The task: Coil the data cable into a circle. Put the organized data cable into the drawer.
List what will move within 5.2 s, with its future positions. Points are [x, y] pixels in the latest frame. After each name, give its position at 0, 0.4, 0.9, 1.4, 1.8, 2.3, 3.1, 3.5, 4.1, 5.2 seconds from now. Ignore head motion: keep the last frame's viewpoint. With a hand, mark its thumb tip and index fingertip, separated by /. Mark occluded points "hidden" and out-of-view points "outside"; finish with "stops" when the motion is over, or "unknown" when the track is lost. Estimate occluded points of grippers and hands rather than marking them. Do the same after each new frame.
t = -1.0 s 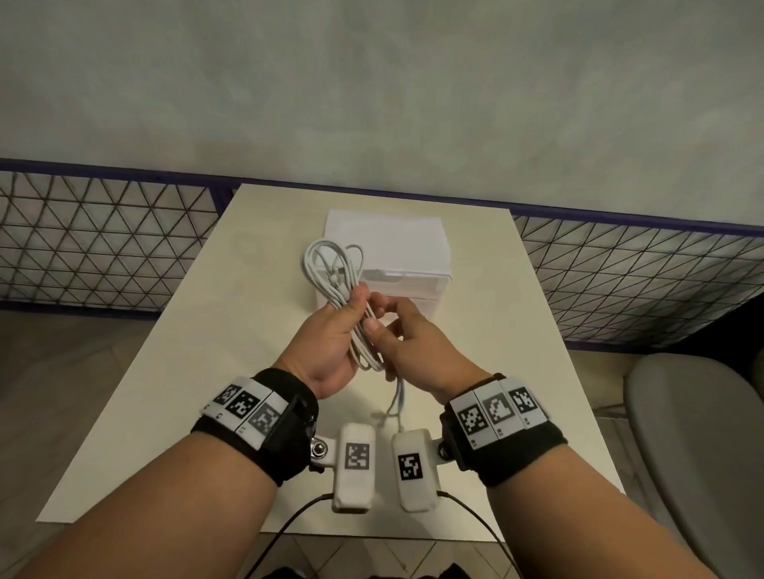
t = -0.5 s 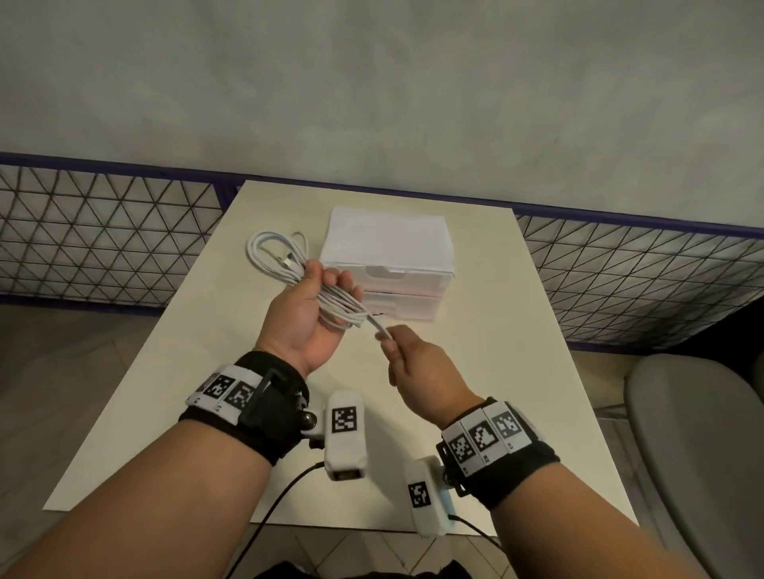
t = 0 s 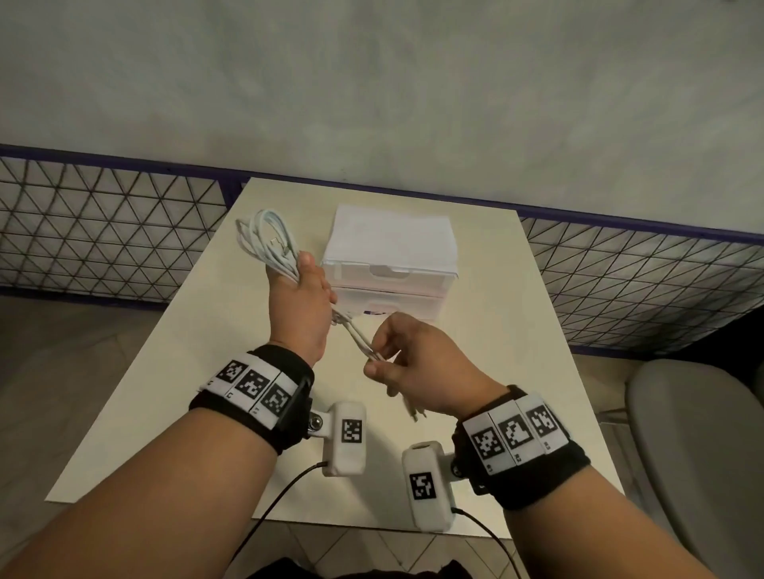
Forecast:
white data cable: [284, 263] [321, 273] [357, 297] [365, 303] [373, 328] [384, 341] [395, 314] [413, 308] [461, 302] [365, 326]
left hand: [302, 251]/[304, 251] [342, 265]/[338, 262] [343, 276]/[389, 313] [372, 280]/[389, 314] [392, 301]/[389, 340] [411, 346]/[405, 365] [395, 341]/[407, 333] [405, 312]/[425, 315] [378, 322]/[382, 306] [345, 376]/[366, 352]
right hand: [369, 365]/[375, 350] [357, 323]/[350, 336] [356, 314]/[358, 316] [359, 317]/[398, 323] [363, 314]/[386, 229] [378, 303]/[387, 287] [373, 307]/[367, 320] [403, 289]/[396, 306] [448, 290]/[448, 301] [368, 343]/[371, 320]

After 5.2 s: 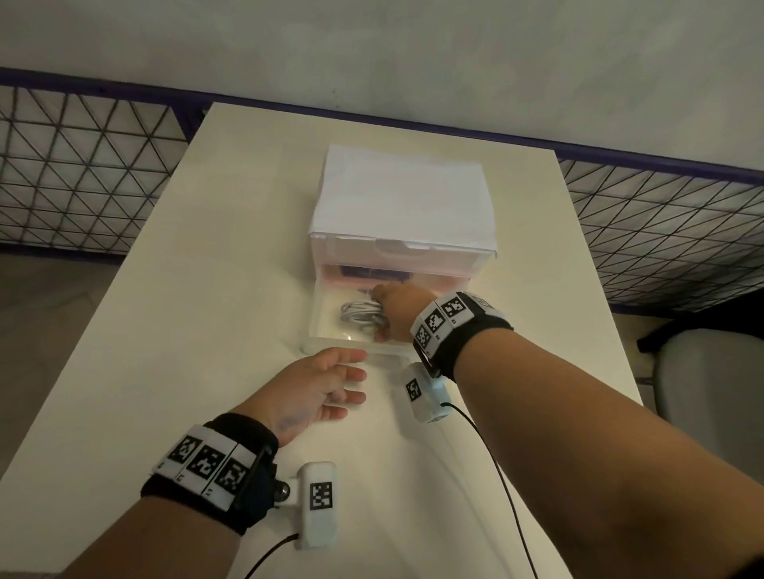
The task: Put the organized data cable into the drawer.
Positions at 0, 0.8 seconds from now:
left hand: [344, 392]/[371, 358] [384, 370]/[394, 351]
right hand: [373, 338]/[375, 306] [394, 303]/[386, 294]

